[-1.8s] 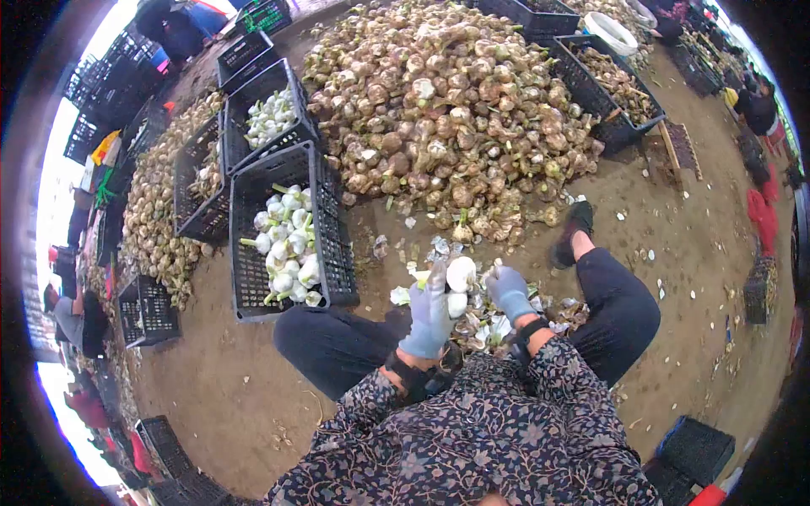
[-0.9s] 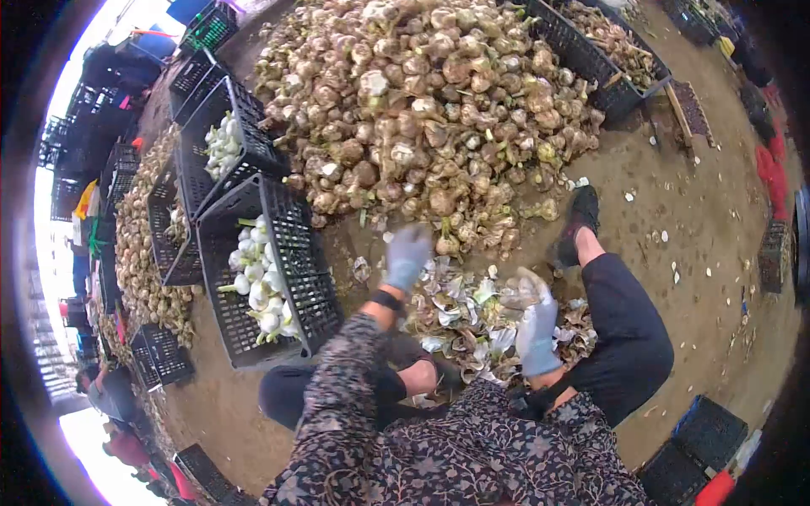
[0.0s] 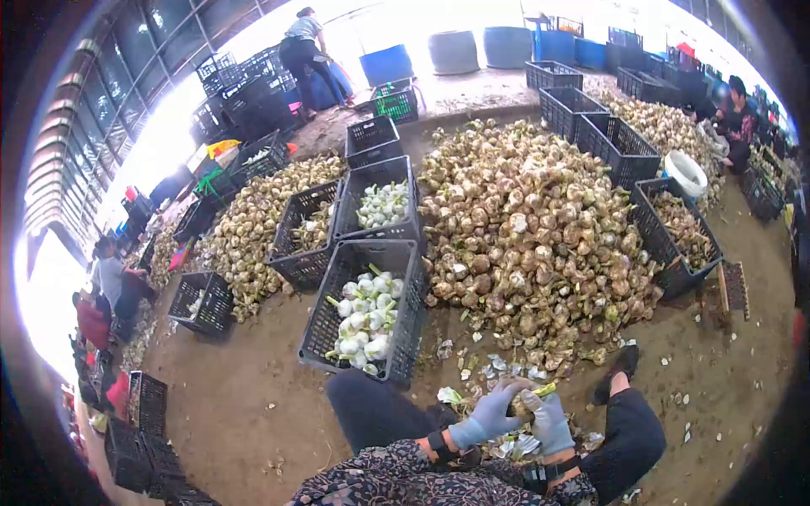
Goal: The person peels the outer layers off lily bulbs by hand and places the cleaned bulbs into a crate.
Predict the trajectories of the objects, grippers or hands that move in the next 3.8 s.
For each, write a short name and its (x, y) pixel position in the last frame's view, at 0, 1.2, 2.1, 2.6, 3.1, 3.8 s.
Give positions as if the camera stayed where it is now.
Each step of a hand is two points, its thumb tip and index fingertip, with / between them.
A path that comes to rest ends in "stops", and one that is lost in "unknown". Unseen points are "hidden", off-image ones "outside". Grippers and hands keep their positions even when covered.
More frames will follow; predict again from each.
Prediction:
bulb with green stem: (525, 402) (519, 412) (509, 398) (506, 409) (502, 399) (515, 406)
left hand: (527, 416)/(529, 384) (521, 430)/(522, 394) (489, 381)/(515, 389) (502, 414)/(517, 399) (505, 408)/(508, 390) (504, 397)/(519, 391)
right hand: (525, 395)/(518, 388) (532, 409)/(528, 402) (523, 404)/(520, 398) (542, 405)/(550, 394) (521, 404)/(528, 403) (554, 389)/(554, 390)

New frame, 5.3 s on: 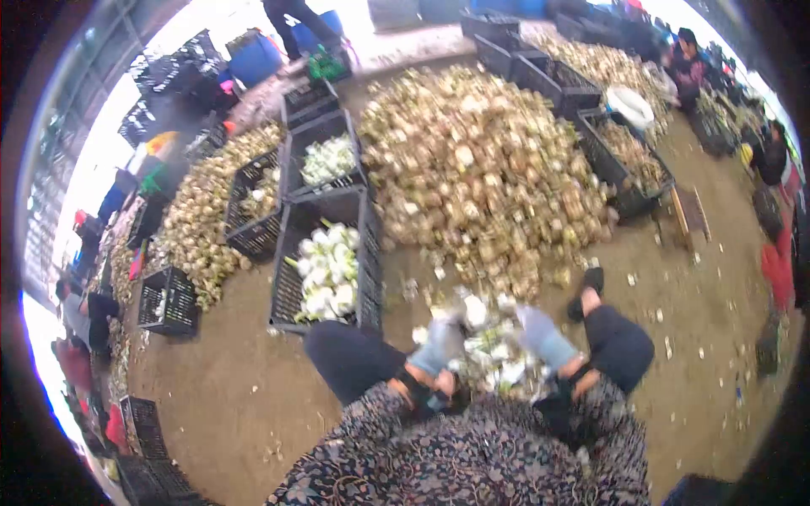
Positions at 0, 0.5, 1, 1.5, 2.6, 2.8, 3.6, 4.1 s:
bulb with green stem: (473, 311) (469, 290) (470, 279) (455, 308) hidden hidden hidden hidden
left hand: (460, 307)/(473, 300) (463, 288)/(462, 276) (454, 270)/(466, 259) (439, 294)/(457, 296) (490, 260)/(487, 243) (495, 264)/(484, 244) (499, 314)/(482, 276) (494, 308)/(483, 277)
right hand: (498, 336)/(506, 306) (476, 295)/(479, 281) (509, 247)/(501, 247) (492, 256)/(495, 250) (631, 207)/(621, 202) (622, 207)/(612, 206) (502, 282)/(499, 275) (509, 304)/(505, 295)

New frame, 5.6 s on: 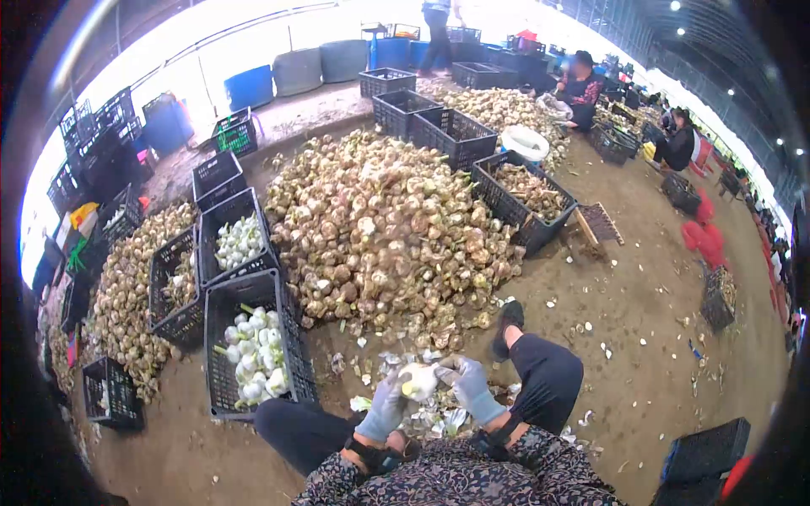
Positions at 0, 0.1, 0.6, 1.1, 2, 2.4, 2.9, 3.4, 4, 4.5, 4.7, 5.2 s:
large bulb with short stem: (419, 381) (424, 388) (439, 398) (431, 391) (431, 374) (412, 374) (408, 372) (369, 342) (302, 336) hidden hidden hidden
left hand: (406, 373)/(421, 367) (414, 381)/(425, 375) (435, 398)/(443, 390) (423, 374)/(423, 381) (438, 385)/(428, 363) (422, 385)/(402, 357) (421, 382)/(393, 357) (375, 356)/(365, 324) (304, 351)/(308, 341) (368, 261)/(371, 260) (436, 314)/(433, 311) (485, 330)/(492, 321)
right hand: (436, 369)/(436, 364) (437, 368)/(438, 366) (436, 365)/(436, 359) (421, 403)/(431, 363) (451, 373)/(451, 334) (447, 352)/(449, 351) (424, 363)/(418, 361) (433, 283)/(426, 285) (440, 264)/(433, 260) (509, 238)/(499, 234) (548, 239)/(538, 236) (575, 263)/(563, 261)

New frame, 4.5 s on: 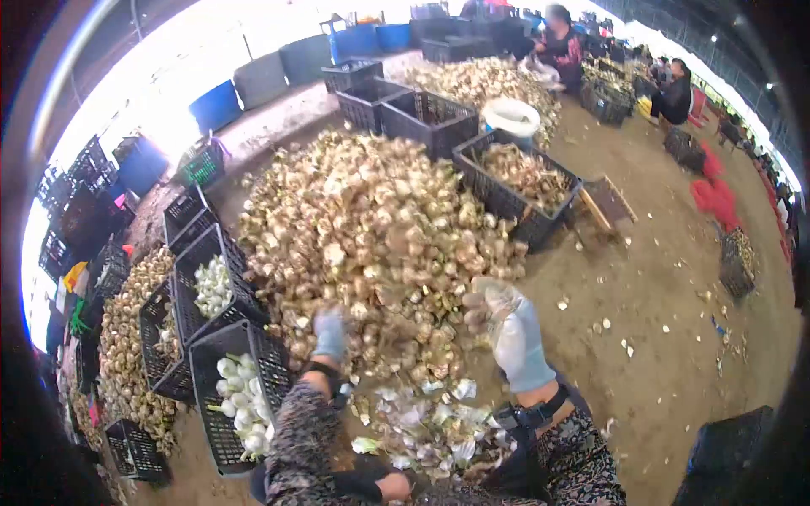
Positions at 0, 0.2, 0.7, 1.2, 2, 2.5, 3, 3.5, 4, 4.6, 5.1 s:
bulb with yellowish stem: hidden hidden hidden hidden (419, 452) (409, 450) (406, 455) (398, 448) (398, 451) (400, 451) (391, 453)
left hand: (336, 306)/(339, 302) (428, 347)/(425, 342) (488, 357)/(495, 344) (447, 367)/(449, 361) (400, 442)/(411, 434) (384, 449)/(404, 437) (376, 444)/(402, 441) (377, 451)/(403, 440) (377, 456)/(403, 442) (381, 456)/(400, 439) (385, 447)/(393, 439)
right hand: (496, 290)/(482, 280) (555, 278)/(540, 270) (593, 301)/(576, 294) (569, 316)/(554, 311) (411, 459)/(428, 446) (435, 453)/(424, 442) (428, 443)/(430, 433) (403, 481)/(403, 476) (453, 448)/(441, 438) (429, 465)/(433, 438) (407, 476)/(407, 467)

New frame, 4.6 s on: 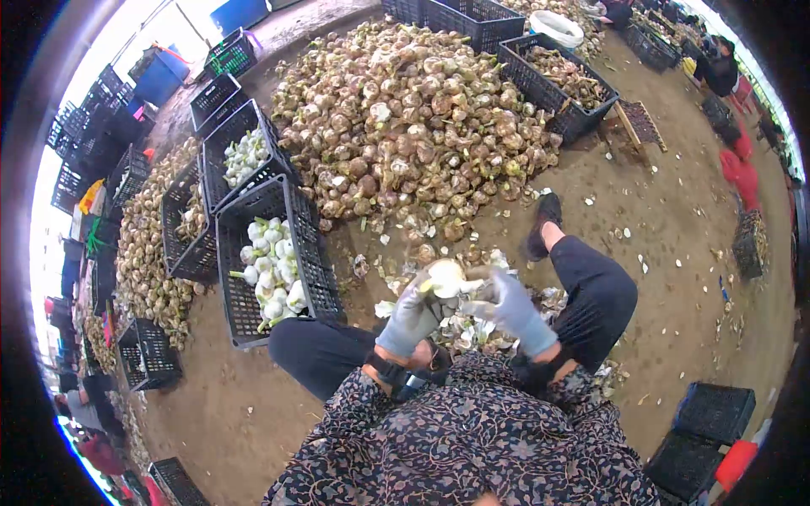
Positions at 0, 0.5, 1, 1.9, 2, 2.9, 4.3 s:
bulb with yellowish stem: (444, 278) (432, 286) (406, 279) (367, 270) (314, 264) hidden hidden
bulb with long pale stem: hidden hidden hidden hidden hidden (429, 228) (444, 270)
left hand: (425, 281)/(445, 266) (426, 278)/(434, 274) (388, 270)/(412, 263) (344, 259)/(366, 251) (300, 257)/(314, 248) (423, 223)/(431, 221) (420, 266)/(444, 262)
right hand: (471, 299)/(476, 270) (446, 313)/(448, 302) (488, 313)/(484, 304) (403, 272)/(402, 271) (429, 200)/(427, 201) (485, 190)/(480, 188) (467, 273)/(458, 272)

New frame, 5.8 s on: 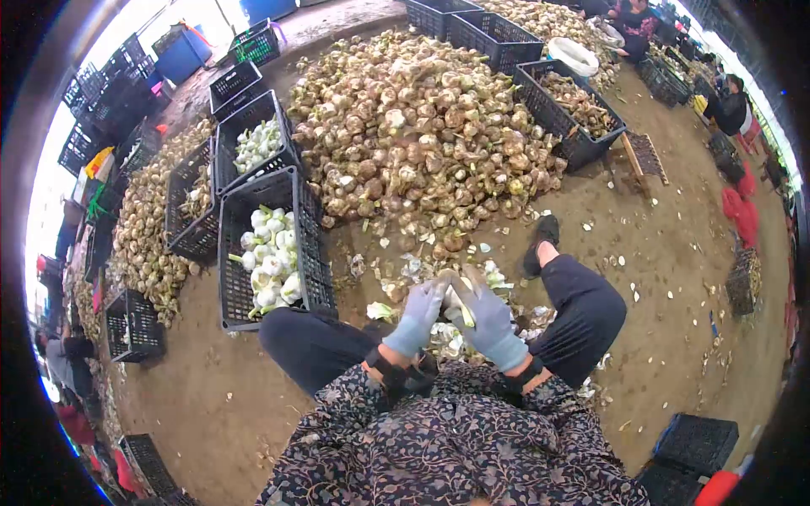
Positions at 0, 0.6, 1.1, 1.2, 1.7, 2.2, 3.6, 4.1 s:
bulb with long pale stem: (452, 296) (442, 256) (412, 234) (407, 236) (402, 242) (417, 250) hidden hidden
left hand: (444, 281)/(451, 284) (431, 283)/(428, 288) (405, 255)/(403, 248) (401, 252)/(398, 245) (392, 256)/(400, 257) (403, 255)/(409, 263) (429, 299)/(433, 292) (430, 274)/(409, 248)
right hand: (450, 315)/(460, 273) (448, 259)/(451, 237) (420, 230)/(420, 218) (413, 236)/(418, 220) (397, 252)/(410, 224) (416, 257)/(428, 232) (470, 228)/(474, 211) (441, 234)/(438, 245)

